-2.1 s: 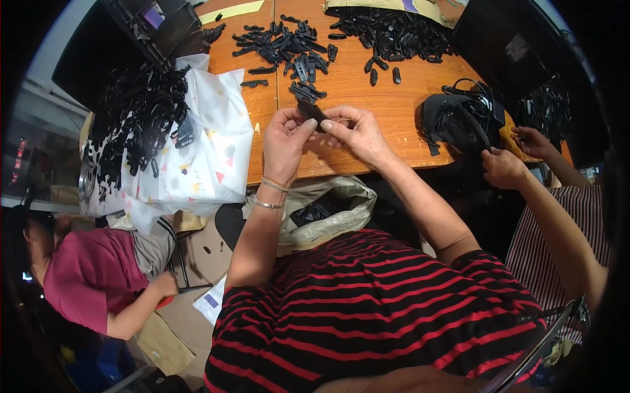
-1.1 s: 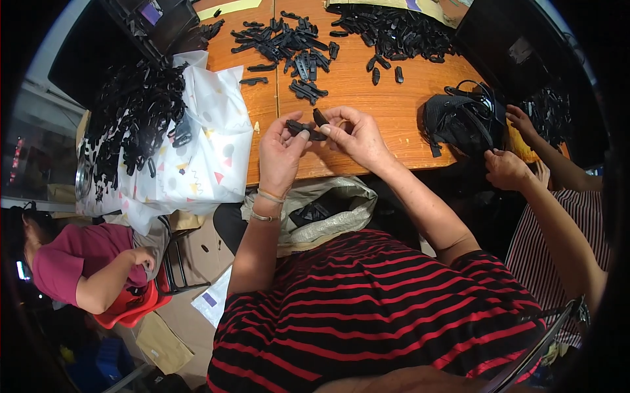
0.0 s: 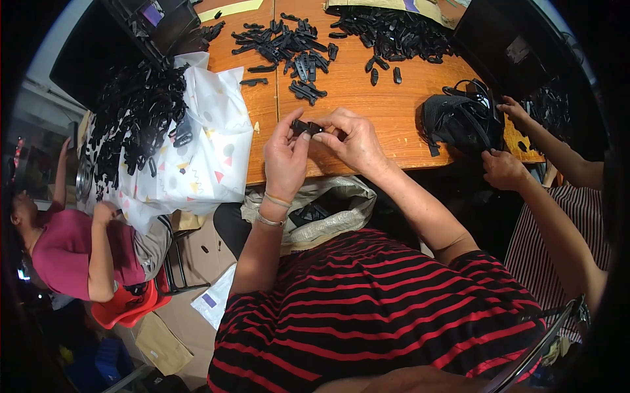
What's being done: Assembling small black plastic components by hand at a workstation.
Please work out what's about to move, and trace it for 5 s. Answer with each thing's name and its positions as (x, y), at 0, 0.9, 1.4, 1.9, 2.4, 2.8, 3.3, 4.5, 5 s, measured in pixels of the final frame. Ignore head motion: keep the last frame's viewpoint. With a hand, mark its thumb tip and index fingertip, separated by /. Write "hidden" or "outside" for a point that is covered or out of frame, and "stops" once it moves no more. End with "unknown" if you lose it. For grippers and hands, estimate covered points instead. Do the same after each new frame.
long black plastic clip base: (303, 128) (299, 135) (307, 149) hidden hidden hidden hidden hidden hidden
short black plastic clip lever: (315, 129) (310, 137) (318, 153) hidden hidden hidden hidden hidden hidden
long black plastic clip base: (301, 94) (301, 94) (301, 94) (301, 94) (308, 99) (316, 98) (305, 115) (301, 117) (296, 117)
short black plastic clip lever: (374, 77) (374, 77) (374, 77) (374, 77) (368, 77) (348, 100) (352, 106) (318, 106) (311, 115)
left hand: (309, 133)/(303, 110) (307, 136)/(302, 123) (311, 144)/(314, 138) (296, 101)/(297, 89) (299, 101)/(295, 94) (310, 103)/(313, 93) (298, 106)/(305, 103) (305, 120)/(302, 107) (306, 121)/(302, 106)
right hand: (321, 135)/(319, 121) (307, 148)/(315, 138) (313, 165)/(326, 156) (343, 143)/(345, 135) (367, 80)/(373, 74) (352, 102)/(352, 96) (354, 109)/(354, 99) (322, 116)/(320, 102) (317, 122)/(313, 108)

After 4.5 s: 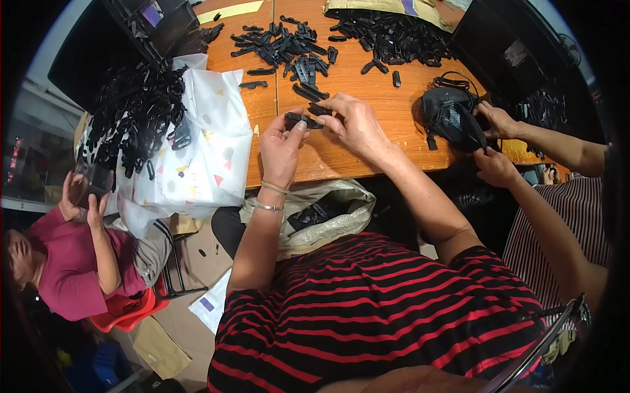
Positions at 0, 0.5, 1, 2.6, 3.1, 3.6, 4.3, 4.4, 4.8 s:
short black plastic clip lever: (320, 110) (313, 119) (313, 124) hidden hidden hidden hidden hidden hidden
long black plastic clip base: (305, 94) (305, 94) (305, 94) hidden (305, 110) (307, 111) (309, 113) (311, 114) (313, 119)
short black plastic clip lever: (396, 79) (396, 79) (396, 79) hidden (364, 84) (339, 101) (321, 114) (322, 115) (323, 121)
left hand: (305, 123)/(303, 111) (306, 124)/(302, 109) (310, 125)/(303, 110) (297, 110)/(292, 101) (305, 116)/(298, 108) (298, 126)/(294, 113) (317, 120)/(312, 101) (322, 122)/(313, 99) (319, 126)/(315, 105)
right hand: (323, 120)/(321, 106) (318, 125)/(314, 112) (312, 131)/(314, 112) (411, 110)/(374, 100) (109, 250)/(129, 205) (110, 220)/(141, 185) (326, 122)/(328, 111) (326, 121)/(327, 111) (320, 130)/(322, 115)

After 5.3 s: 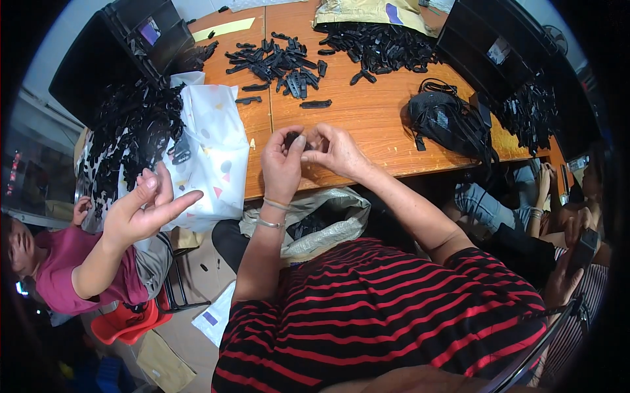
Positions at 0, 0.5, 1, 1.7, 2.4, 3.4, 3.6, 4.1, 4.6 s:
long black plastic clip base: (315, 103) (315, 103) (318, 117) (321, 117) hidden (310, 135) (310, 162) hidden hidden
short black plastic clip lever: (356, 78) (359, 80) (346, 84) (338, 108) hidden (313, 137) (315, 163) hidden hidden
long black plastic clip base: (248, 100) (248, 100) (248, 100) (248, 100) (248, 100) (248, 100) (248, 100) (258, 96) (302, 112)
short black plastic clip lever: (369, 77) (369, 77) (369, 77) (369, 77) (369, 77) (369, 77) (369, 77) (369, 77) (337, 88)
left hand: (302, 138)/(299, 127) (313, 143)/(312, 132) (318, 104)/(311, 103) (324, 115)/(319, 105) (309, 120)/(302, 103) (310, 137)/(309, 131) (281, 114)/(281, 108) (255, 105)/(254, 93) (301, 117)/(299, 105)
right hand: (302, 155)/(311, 141) (357, 83)/(357, 80) (346, 90)/(353, 85) (334, 107)/(340, 103) (318, 116)/(326, 101) (313, 151)/(323, 143) (315, 180)/(324, 169) (351, 97)/(355, 94) (339, 95)/(343, 91)

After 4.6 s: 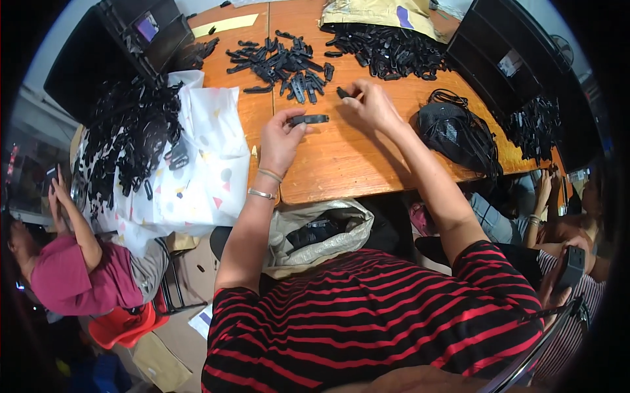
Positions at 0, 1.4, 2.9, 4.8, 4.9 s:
long black plastic clip base: (308, 120) (296, 131) hidden hidden hidden
short black plastic clip lever: (345, 94) (313, 129) hidden hidden hidden
long black plastic clip base: (258, 89) (258, 89) (263, 100) (282, 150) (280, 149)
short black plastic clip lever: hidden hidden (329, 111) (300, 136) (297, 136)
left hand: (305, 124)/(304, 111) (305, 133)/(299, 115) (255, 101)/(256, 96) (289, 147)/(284, 132) (289, 148)/(284, 131)
right hand: (346, 101)/(350, 97) (305, 140)/(316, 123) (330, 117)/(331, 106) (303, 145)/(306, 131) (301, 144)/(302, 130)

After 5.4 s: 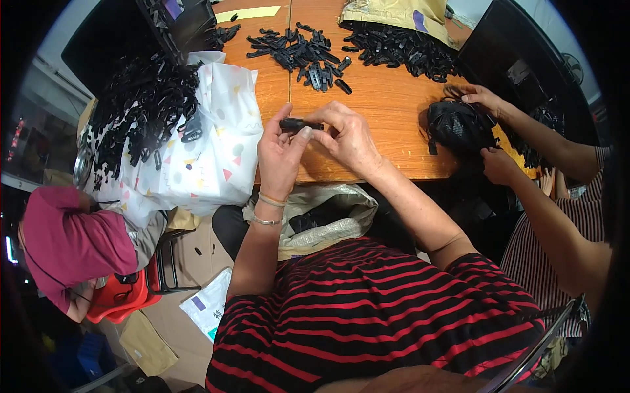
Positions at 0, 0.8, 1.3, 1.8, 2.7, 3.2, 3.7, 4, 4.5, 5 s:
long black plastic clip base: (293, 125) (292, 139) hidden hidden hidden hidden hidden hidden hidden hidden
short black plastic clip lever: (311, 126) (308, 143) hidden hidden hidden hidden hidden hidden hidden hidden
short black plastic clip lever: (344, 85) (344, 85) (341, 82) (352, 113) (327, 110) (322, 114) (320, 119) (325, 148) hidden hidden
long black plastic clip base: hidden hidden hidden hidden (312, 111) (309, 114) (307, 117) (310, 145) hidden hidden
left hand: (305, 130)/(293, 107) (300, 142)/(293, 126) (311, 118)/(314, 108) (307, 84)/(311, 79) (319, 118)/(314, 105) (324, 123)/(317, 106) (317, 123)/(312, 113) (316, 148)/(317, 139) (308, 80)/(304, 71) (302, 108)/(299, 108)
right hand: (311, 133)/(311, 119) (307, 149)/(314, 140) (341, 87)/(344, 77) (351, 117)/(351, 108) (331, 119)/(332, 109) (327, 122)/(330, 107) (315, 130)/(321, 113) (324, 165)/(332, 150) (348, 111)/(350, 105) (357, 75)/(354, 69)

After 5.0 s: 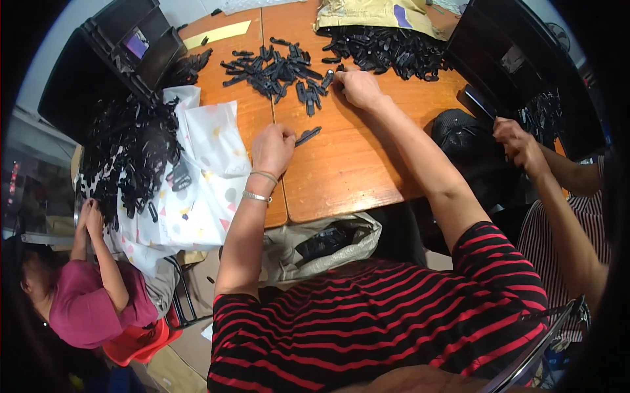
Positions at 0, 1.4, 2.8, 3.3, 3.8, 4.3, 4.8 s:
long black plastic clip base: (307, 136) (305, 136) (296, 168) hidden hidden hidden hidden
short black plastic clip lever: (341, 70) (335, 134) (304, 170) hidden hidden hidden hidden
short black plastic clip lever: hidden (329, 114) (329, 114) (327, 111) (334, 130) (309, 139) (314, 149)
long black plastic clip base: hidden (310, 104) (310, 104) (310, 104) (302, 108) (294, 140) (294, 151)
left hand: (289, 135)/(286, 135) (308, 140)/(303, 126) (313, 171)/(309, 161) (315, 137)/(310, 128) (298, 115)/(293, 108) (302, 142)/(297, 128) (306, 152)/(299, 137)
right hand: (341, 87)/(337, 81) (338, 142)/(341, 136) (316, 179)/(319, 163) (319, 118)/(332, 107) (339, 134)/(342, 123) (313, 137)/(307, 127) (315, 149)/(309, 135)

